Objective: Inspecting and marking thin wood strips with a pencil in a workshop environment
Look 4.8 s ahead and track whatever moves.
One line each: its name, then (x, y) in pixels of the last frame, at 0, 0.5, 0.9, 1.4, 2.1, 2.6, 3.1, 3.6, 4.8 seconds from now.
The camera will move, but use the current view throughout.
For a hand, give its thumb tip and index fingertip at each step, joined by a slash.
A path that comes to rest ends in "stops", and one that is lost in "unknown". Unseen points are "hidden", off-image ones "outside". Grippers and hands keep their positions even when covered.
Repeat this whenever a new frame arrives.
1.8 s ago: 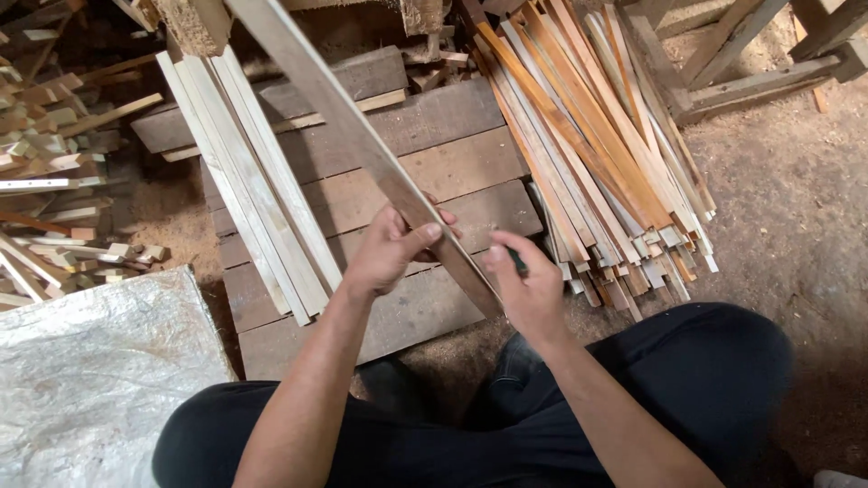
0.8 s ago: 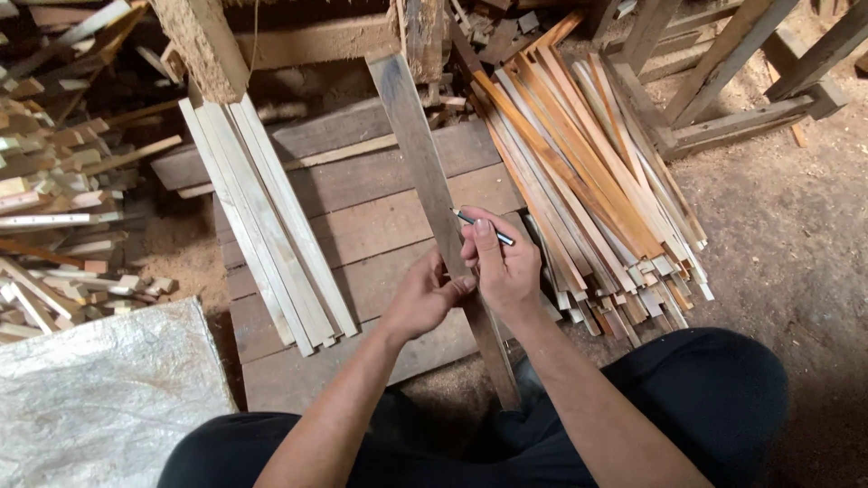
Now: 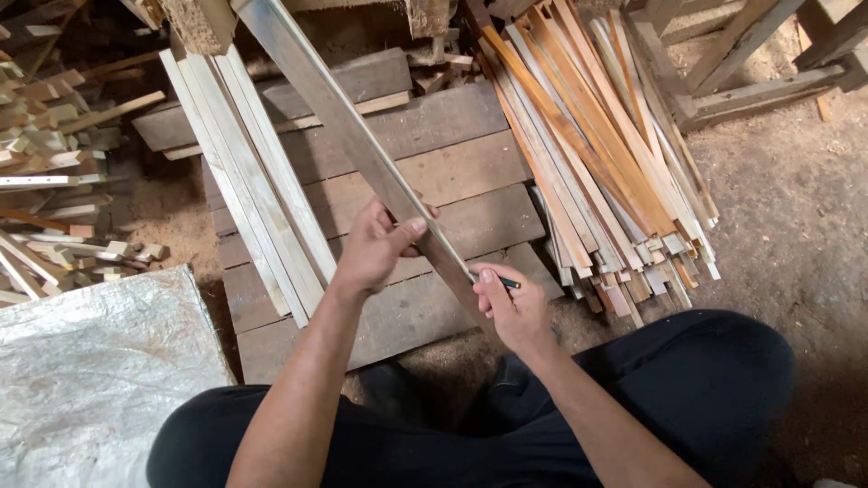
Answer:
dark green pencil: (495, 279) (496, 282) (543, 226) (499, 212) (492, 250) (490, 267) (473, 277) hidden (344, 247)
dark brown wooden template stick: (380, 174) (431, 210) (478, 256) (470, 261) (421, 223) (377, 205) (412, 219) (411, 232) (408, 241)
pale cream wood strip: (391, 165) (446, 206) (492, 252) (468, 236) (435, 213) (387, 193) (423, 216) (441, 234) (310, 209)
left hand: (428, 220)/(416, 205) (455, 236)/(450, 217) (493, 266)/(490, 244) (485, 274)/(481, 250) (439, 234)/(431, 210) (395, 205)/(380, 188) (435, 245)/(431, 242) (419, 262)/(415, 250) (314, 255)/(309, 241)
right hand: (483, 267)/(471, 272) (467, 295)/(471, 282) (542, 216)/(517, 196) (489, 208)/(469, 200) (474, 238)/(458, 244) (478, 259)/(464, 265) (452, 269)/(453, 271) (465, 268)/(462, 265) (330, 260)/(329, 250)

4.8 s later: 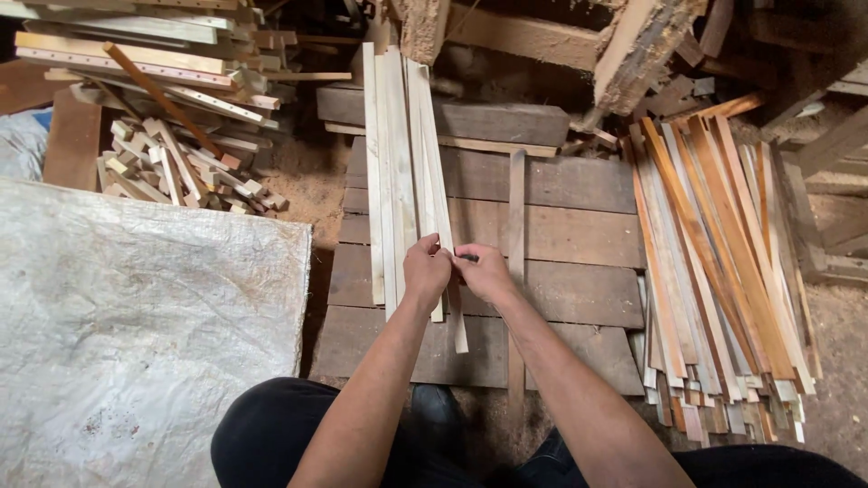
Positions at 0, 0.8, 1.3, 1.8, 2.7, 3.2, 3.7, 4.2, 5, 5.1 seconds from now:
dark green pencil: (467, 258) (500, 258) (671, 328) (812, 341) (721, 377) (600, 374) (613, 334) (699, 322) (594, 333) (596, 333)
pale cream wood strip: (442, 210) (440, 188) stops
orange-tan wood strip: (742, 251) (742, 251) (742, 251) (719, 231) (673, 281) (591, 230) (569, 214) (667, 316) (543, 282) (545, 291)
left hand: (441, 254)/(437, 239) (487, 250)/(484, 244) (669, 324)/(655, 299) (732, 323)/(714, 296) (702, 331)/(695, 317) (614, 284)/(616, 271) (580, 281)/(591, 253) (603, 288)/(582, 316) (584, 287)/(557, 269) (586, 285)/(553, 269)
right hand: (450, 264)/(451, 254) (496, 261)/(482, 250) (677, 323)/(666, 318) (767, 347)/(793, 334) (697, 385)/(697, 386) (579, 386)/(585, 381) (599, 338)/(590, 330) (661, 303)/(655, 307) (584, 328)/(568, 332) (586, 328)/(570, 335)

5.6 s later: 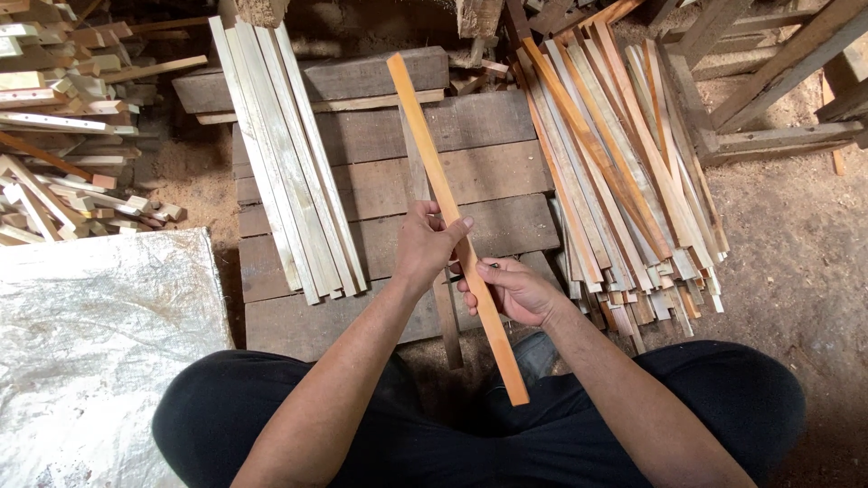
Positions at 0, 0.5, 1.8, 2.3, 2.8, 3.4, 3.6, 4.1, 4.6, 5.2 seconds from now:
dark green pencil: (491, 266) (490, 269) (481, 283) (477, 296) (476, 296) (484, 278) (487, 268) (488, 267) (485, 275) (501, 280)
dark brown wooden template stick: (430, 233) (430, 233) (437, 205) (428, 213) (427, 215) (407, 186) (408, 167) (356, 154) (357, 153) (429, 156)
orange-tan wood strip: (458, 232) (440, 222) (436, 238) (435, 225) (436, 218) (417, 182) (419, 163) (366, 146) (366, 146) (442, 153)
left hand: (468, 220)/(440, 211) (449, 231)/(444, 223) (445, 248)/(442, 236) (455, 246)/(448, 225) (445, 243)/(442, 222) (430, 212)/(423, 190) (451, 234)/(445, 211) (407, 200)/(399, 185) (403, 195)/(395, 182) (466, 224)/(460, 205)
right hand: (478, 263)/(469, 272) (463, 276)/(472, 269) (463, 275)/(476, 254) (460, 285)/(470, 263) (461, 291)/(472, 260) (452, 284)/(458, 268) (454, 271)/(462, 259) (456, 287)/(473, 249) (463, 287)/(470, 257) (474, 286)/(473, 273)

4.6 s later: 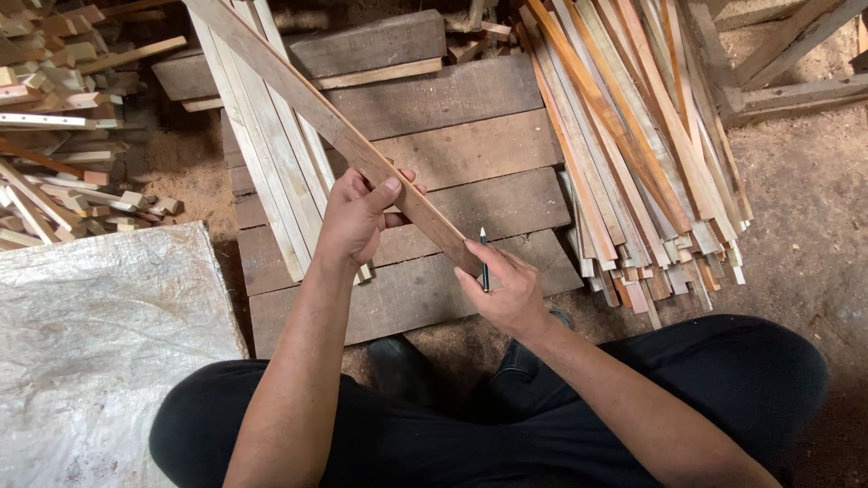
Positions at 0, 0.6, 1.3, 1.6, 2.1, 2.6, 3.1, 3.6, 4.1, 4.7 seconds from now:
dark green pencil: (484, 262) (501, 265) (495, 270) (530, 223) (507, 199) (532, 272) (514, 204) (533, 259) (513, 263) (533, 199)
dark brown wooden template stick: (346, 138) (422, 137) (361, 139) (380, 123) (431, 129) (353, 116) (416, 120) (362, 118) (414, 113) (465, 176)
orange-tan wood strip: (354, 130) (434, 134) (373, 132) (393, 118) (446, 125) (364, 105) (431, 113) (373, 110) (429, 109) (482, 173)
left hand: (396, 181)/(387, 167) (462, 209)/(456, 190) (399, 175)/(391, 160) (435, 196)/(424, 172) (478, 224)/(471, 205) (418, 178)/(404, 159) (485, 229)/(479, 203) (432, 185)/(420, 170) (478, 219)/(473, 200) (498, 238)/(492, 223)
right hand: (461, 274)/(467, 243) (473, 273)/(472, 259) (478, 287)/(476, 239) (520, 215)/(511, 200) (493, 186)/(478, 183) (518, 261)/(503, 261) (496, 189)/(483, 179) (517, 250)/(504, 252) (482, 264)/(490, 252) (525, 183)/(503, 166)

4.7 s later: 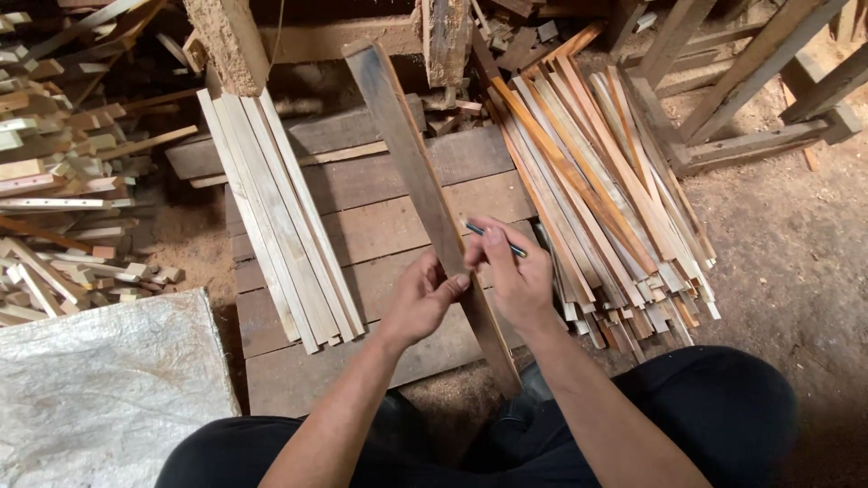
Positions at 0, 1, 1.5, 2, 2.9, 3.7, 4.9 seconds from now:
dark green pencil: (495, 239) (502, 285) (493, 306) (522, 201) (493, 164) (478, 236) hidden
dark brown wooden template stick: (437, 224) (372, 205) (417, 231) (476, 278) (471, 268) (429, 241) (434, 274)
orange-tan wood strip: (452, 220) (383, 194) (430, 225) (490, 275) (484, 264) (439, 229) (475, 274)
left hand: (470, 277)/(464, 263) (414, 242)/(406, 231) (435, 247)/(429, 227) (483, 294)/(484, 275) (484, 287)/(482, 274) (453, 247)/(445, 230) (436, 285)/(429, 280)
right hand: (486, 225)/(467, 213) (490, 273)/(472, 278) (468, 327)/(469, 309) (516, 194)/(497, 166) (483, 154)/(462, 137) (459, 224)/(442, 224) (486, 286)/(480, 297)

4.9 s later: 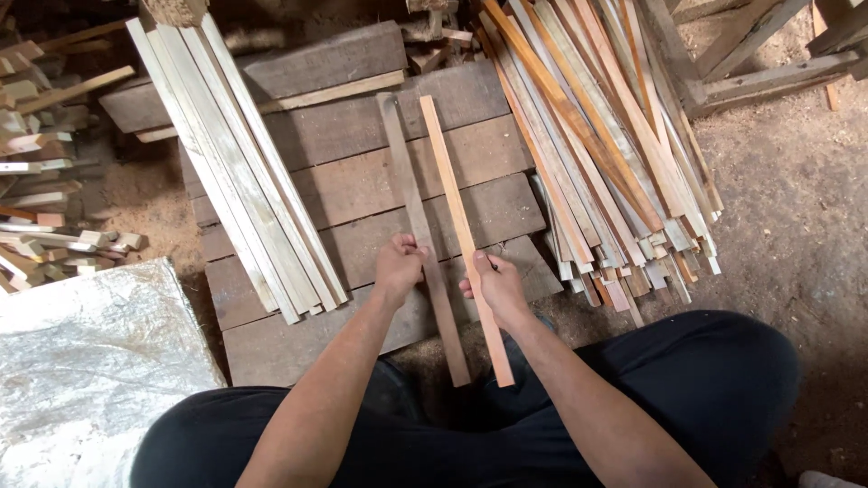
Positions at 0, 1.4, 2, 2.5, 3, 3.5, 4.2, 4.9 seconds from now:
dark green pencil: hidden (465, 262) (365, 234) (333, 207) (356, 207) (517, 203) hidden hidden
orange-tan wood strip: (467, 243) (441, 240) (314, 187) (282, 161) (287, 155) stops
light peach wood strip: (631, 122) (631, 122) (631, 122) (631, 122) (631, 122) (631, 122) (633, 97) (566, 166)
left hand: (426, 251)/(419, 246) (449, 242)/(447, 243) (329, 238)/(335, 230) (315, 235)/(318, 223) (336, 224)/(334, 211) (483, 211)/(472, 188) (618, 207)/(598, 183) (569, 219)/(564, 202)
right hand: (479, 253)/(472, 264) (452, 270)/(454, 261) (358, 242)/(346, 235) (327, 215)/(319, 206) (340, 210)/(338, 197) (509, 204)/(499, 191) (658, 213)/(668, 210) (564, 277)/(574, 283)

